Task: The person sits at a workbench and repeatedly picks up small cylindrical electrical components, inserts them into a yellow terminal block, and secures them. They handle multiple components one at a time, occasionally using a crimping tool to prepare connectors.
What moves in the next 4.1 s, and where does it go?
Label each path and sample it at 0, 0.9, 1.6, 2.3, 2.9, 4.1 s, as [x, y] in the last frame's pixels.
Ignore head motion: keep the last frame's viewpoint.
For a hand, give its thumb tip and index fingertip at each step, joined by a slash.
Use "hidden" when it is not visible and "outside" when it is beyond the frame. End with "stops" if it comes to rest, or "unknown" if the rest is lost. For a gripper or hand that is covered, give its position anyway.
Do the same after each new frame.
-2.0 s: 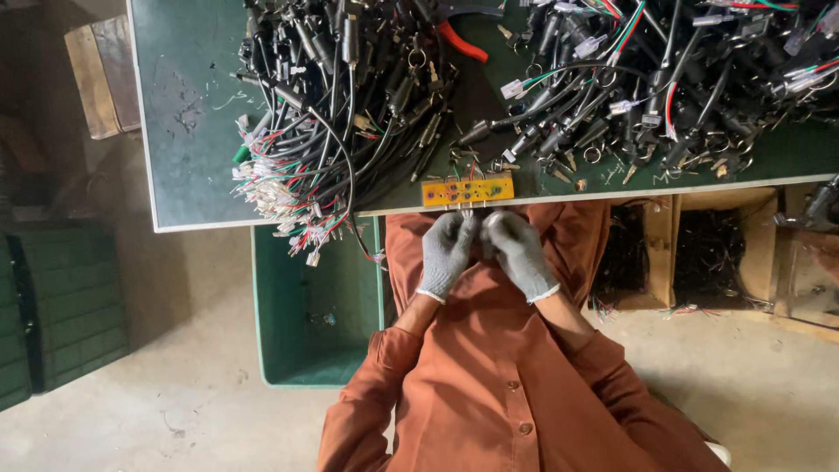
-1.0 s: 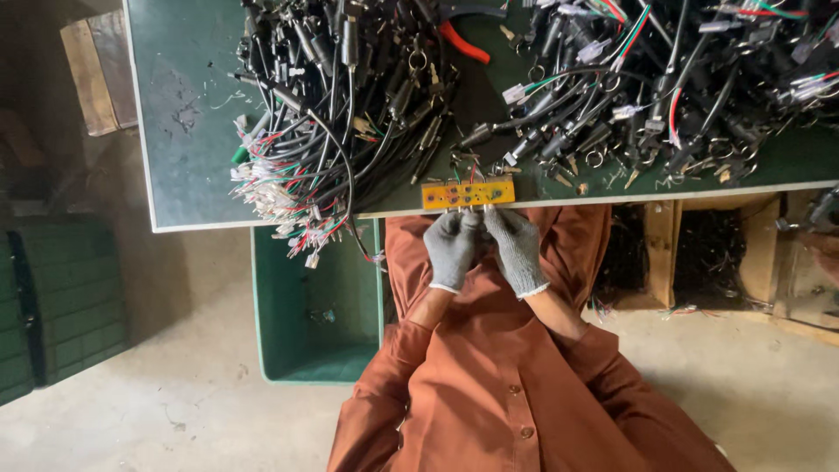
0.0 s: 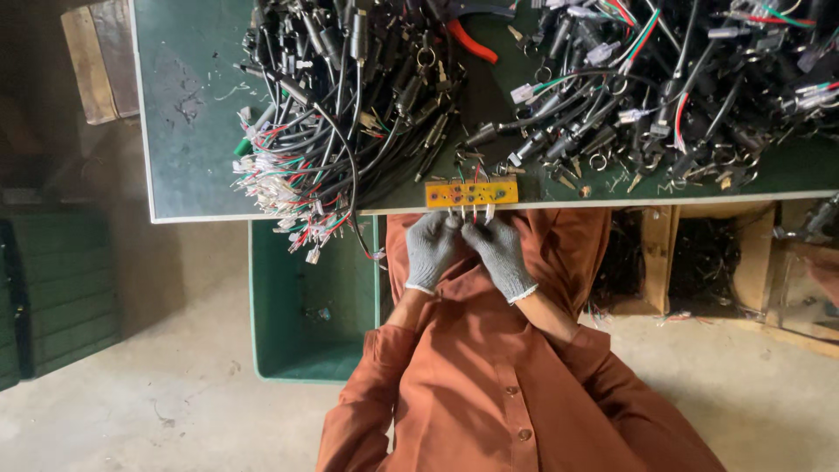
black key switch with cable: [467, 241] [462, 240] [460, 243] [524, 233] [474, 264] [477, 255]
left hand: [463, 202]/[460, 210] [457, 208]/[458, 222] [461, 202]/[462, 217] [468, 210]/[459, 221] [478, 276]/[485, 270] [478, 260]/[474, 256]
right hand: [461, 219]/[462, 213] [462, 213]/[459, 211] [454, 210]/[454, 210] [555, 236]/[557, 223] [493, 278]/[504, 274] [493, 261]/[499, 264]

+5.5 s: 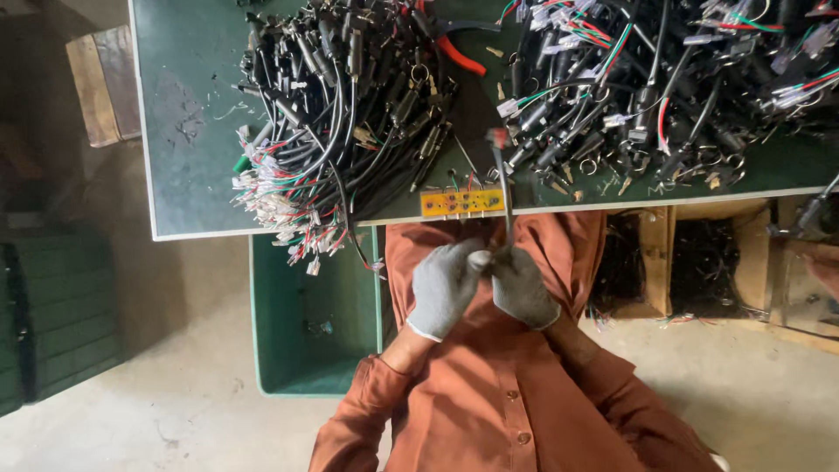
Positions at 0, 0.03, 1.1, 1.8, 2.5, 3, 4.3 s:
black key switch with cable: [501, 249] [495, 256] [490, 246] [485, 254] [478, 252] stops
left hand: [487, 253]/[479, 233] [484, 252]/[476, 229] [479, 233]/[478, 233] [489, 229]/[480, 228] [483, 222]/[477, 226] [473, 217]/[469, 220] [476, 215]/[471, 224]
right hand: [483, 268]/[474, 262] [481, 274]/[471, 269] [494, 228]/[489, 226] [486, 222]/[485, 227] [478, 223]/[478, 225] [478, 215]/[476, 217] [478, 215]/[473, 215]

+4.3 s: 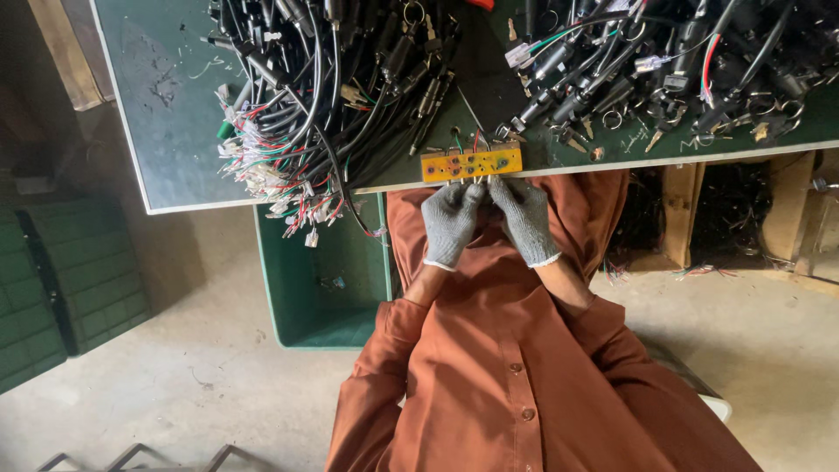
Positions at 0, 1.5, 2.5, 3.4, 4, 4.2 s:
black key switch with cable: [486, 210] [478, 212] [474, 213] [491, 239] [480, 229] [459, 222]
left hand: [484, 174]/[479, 183] [474, 173]/[468, 177] [474, 180]/[462, 173] [516, 257]/[484, 208] [501, 238]/[489, 228] [478, 217]/[478, 214]
right hand: [486, 174]/[481, 174] [469, 183]/[469, 176] [452, 191]/[453, 180] [513, 249]/[523, 246] [507, 244]/[513, 239] [557, 216]/[545, 215]

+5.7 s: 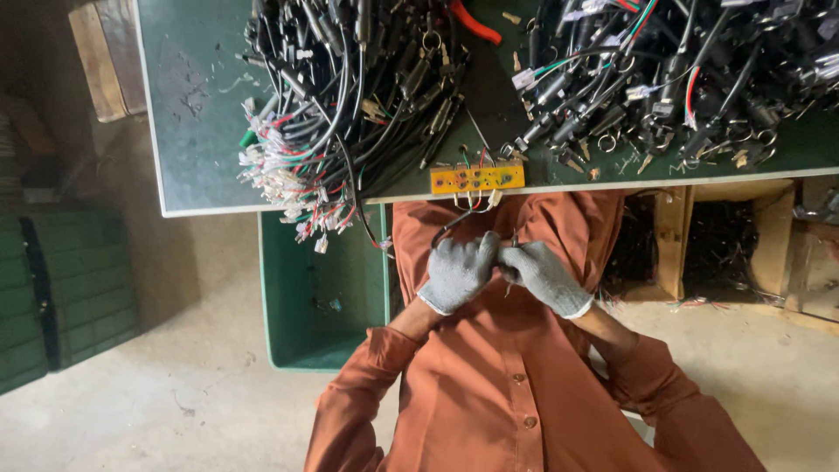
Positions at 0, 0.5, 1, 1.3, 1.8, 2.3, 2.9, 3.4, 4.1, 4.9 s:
black key switch with cable: [496, 257] [502, 244] [510, 229] [520, 241] [524, 235] [529, 221] [519, 218] [523, 201] [555, 194] [540, 228]
left hand: [496, 256]/[497, 226] [477, 239]/[471, 218] [468, 213]/[457, 213] [472, 227]/[472, 219] [437, 167]/[434, 167] [474, 209]/[469, 190] [480, 223]/[474, 200] [477, 210]/[469, 195] [451, 192]/[442, 189] [447, 204]/[456, 199]
right hand: [503, 253]/[501, 269] [498, 213]/[495, 212] [482, 210]/[478, 210] [498, 230]/[499, 228] [495, 231]/[492, 222] [504, 208]/[502, 200] [498, 203]/[496, 196] [493, 195]/[494, 181] [528, 175]/[529, 170] [525, 216]/[527, 203]

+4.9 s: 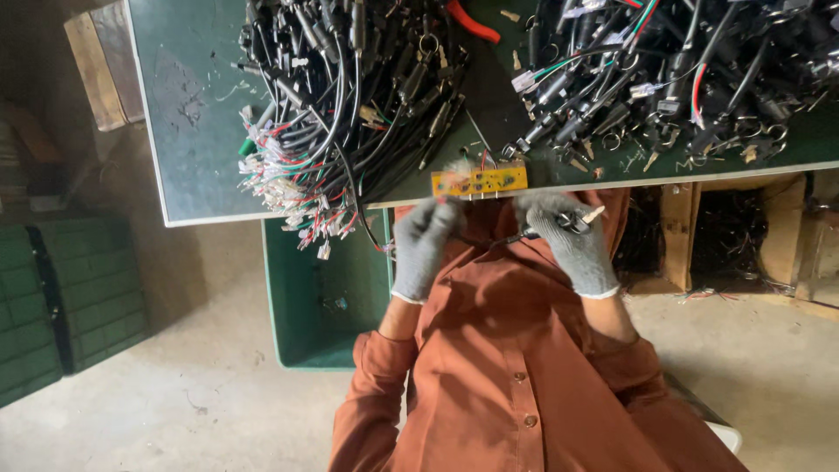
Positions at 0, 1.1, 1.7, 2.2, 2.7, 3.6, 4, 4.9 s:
black key switch with cable: [544, 228] [498, 289] [510, 265] [508, 268] [524, 304] [539, 267] [509, 280] [487, 247]
left hand: [449, 206]/[458, 201] [491, 282]/[489, 259] [482, 272]/[486, 250] [506, 273]/[499, 253] [505, 281]/[500, 266] [510, 267]/[523, 241] [533, 288]/[547, 280] [488, 244]/[492, 229]
right hand: [528, 216]/[530, 203] [556, 280]/[524, 261] [539, 282]/[526, 250] [526, 294]/[523, 265] [555, 300]/[519, 290] [576, 284]/[564, 255] [521, 197]/[490, 212] [501, 246]/[492, 241]

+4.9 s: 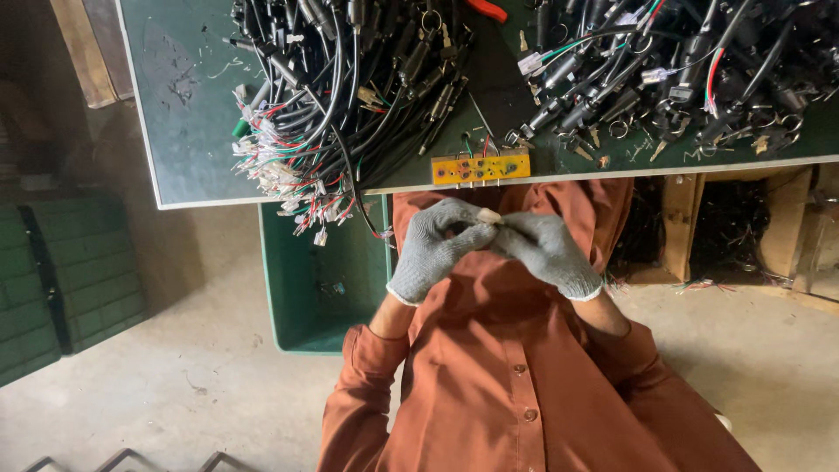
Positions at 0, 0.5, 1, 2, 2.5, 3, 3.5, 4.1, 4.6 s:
black key switch with cable: [488, 236] [491, 229] [500, 226] [491, 258] [500, 258] [516, 252] [519, 244] [499, 227] [470, 214]
left hand: [489, 233]/[493, 217] [485, 240]/[480, 224] [482, 259]/[479, 258] [498, 272]/[483, 268] [504, 267]/[505, 282] [518, 268]/[491, 289] [509, 258]/[490, 274] [492, 235]/[497, 217] [456, 206]/[466, 207]
right hand: [502, 235]/[492, 230] [502, 224]/[499, 225] [499, 235]/[501, 233] [492, 264]/[495, 263] [517, 246]/[514, 240] [531, 259]/[528, 253] [538, 235]/[532, 238] [508, 226]/[504, 224] [502, 200]/[504, 185]

